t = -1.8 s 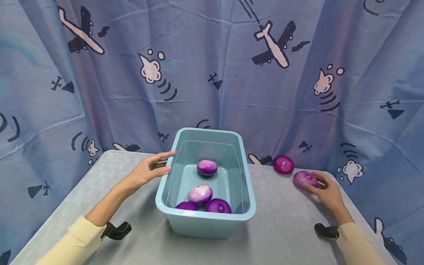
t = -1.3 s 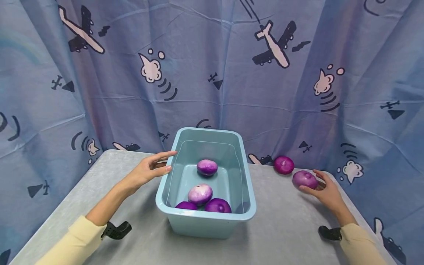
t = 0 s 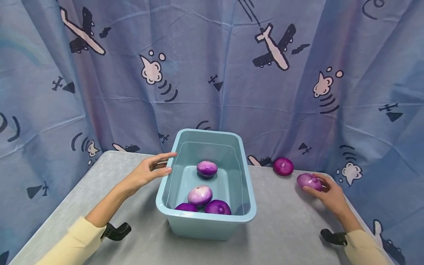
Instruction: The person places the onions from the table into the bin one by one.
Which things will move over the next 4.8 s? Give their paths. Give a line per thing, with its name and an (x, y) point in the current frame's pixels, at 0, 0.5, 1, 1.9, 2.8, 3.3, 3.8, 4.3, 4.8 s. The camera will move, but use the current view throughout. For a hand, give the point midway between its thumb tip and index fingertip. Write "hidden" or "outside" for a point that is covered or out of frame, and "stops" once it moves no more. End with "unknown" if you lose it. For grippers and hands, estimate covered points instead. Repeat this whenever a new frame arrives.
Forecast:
pale purple onion: (309, 183) (307, 179) (298, 175) (277, 170) (259, 163) (245, 163) (221, 180) stops
right hand: (315, 180) (315, 176) (306, 172) (285, 168) (268, 161) (253, 161) (257, 164) (275, 168) (288, 171)

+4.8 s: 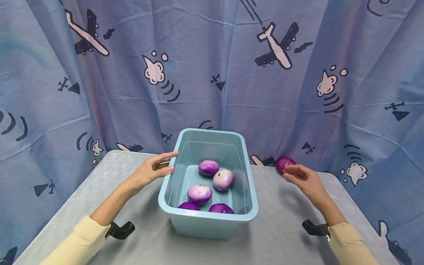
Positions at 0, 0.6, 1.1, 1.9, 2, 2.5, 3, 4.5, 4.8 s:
right hand: (291, 171) (304, 171) (301, 166) (295, 165) stops

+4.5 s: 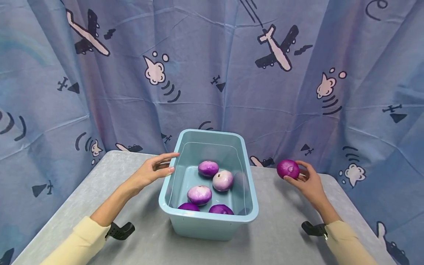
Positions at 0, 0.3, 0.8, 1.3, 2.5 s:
dark magenta onion: (288, 170) (285, 168) (279, 163) (273, 161) (235, 169)
right hand: (297, 168) (295, 167) (288, 162) (283, 160) (254, 163)

